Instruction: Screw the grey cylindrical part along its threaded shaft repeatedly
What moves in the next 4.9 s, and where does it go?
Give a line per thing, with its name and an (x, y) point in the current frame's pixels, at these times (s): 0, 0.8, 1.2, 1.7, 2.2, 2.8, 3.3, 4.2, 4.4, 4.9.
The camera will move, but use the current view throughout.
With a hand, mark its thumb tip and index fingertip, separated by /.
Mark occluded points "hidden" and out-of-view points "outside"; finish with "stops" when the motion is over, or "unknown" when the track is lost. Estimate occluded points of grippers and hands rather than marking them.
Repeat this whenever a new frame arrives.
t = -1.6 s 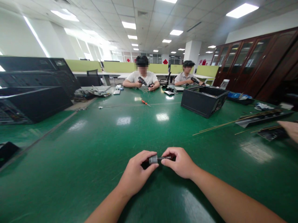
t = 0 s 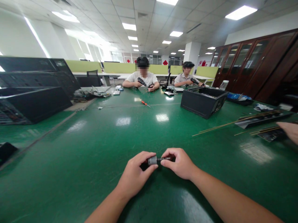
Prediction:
right hand: (162, 163)/(162, 162) (162, 162)/(162, 162) (162, 162)/(163, 162) (163, 162)/(163, 162) (163, 161)/(164, 161) (163, 161)/(164, 161) (163, 160)/(165, 161) (165, 159)/(166, 159) stops

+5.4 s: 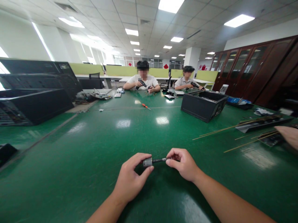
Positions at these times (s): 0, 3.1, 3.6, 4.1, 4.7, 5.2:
grey cylindrical part with black threaded shaft: (152, 162) hidden hidden (123, 176) (155, 171) (154, 170)
right hand: (166, 162)/(167, 162) (160, 182)/(153, 179) (159, 183)/(153, 179) (157, 180)/(152, 162) (161, 175)/(156, 167) (160, 174)/(157, 170)

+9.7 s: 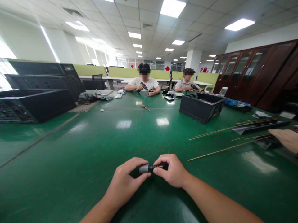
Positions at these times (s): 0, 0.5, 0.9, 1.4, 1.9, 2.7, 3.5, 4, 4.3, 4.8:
left hand: (148, 173)/(148, 165) (148, 172)/(148, 164) (148, 172)/(148, 164) (147, 171)/(147, 164) (147, 171)/(146, 163) (146, 171)/(146, 163) (145, 170)/(144, 162) stops

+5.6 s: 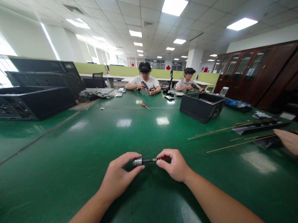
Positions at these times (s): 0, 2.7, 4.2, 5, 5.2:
grey cylindrical part with black threaded shaft: (142, 161) hidden (121, 173) (147, 171) (148, 171)
right hand: (157, 162)/(156, 163) (153, 174)/(146, 178) (152, 175)/(148, 159) (153, 176)/(149, 167) (152, 175)/(149, 170)

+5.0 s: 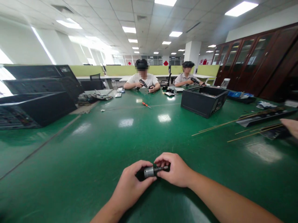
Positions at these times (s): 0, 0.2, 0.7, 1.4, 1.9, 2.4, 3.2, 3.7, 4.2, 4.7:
right hand: (159, 175)/(154, 166) (158, 174)/(154, 170) (157, 173)/(155, 170) (158, 172)/(156, 170) (158, 172)/(157, 169) (159, 171)/(158, 168) (160, 169)/(159, 167) (160, 168)/(159, 166) stops

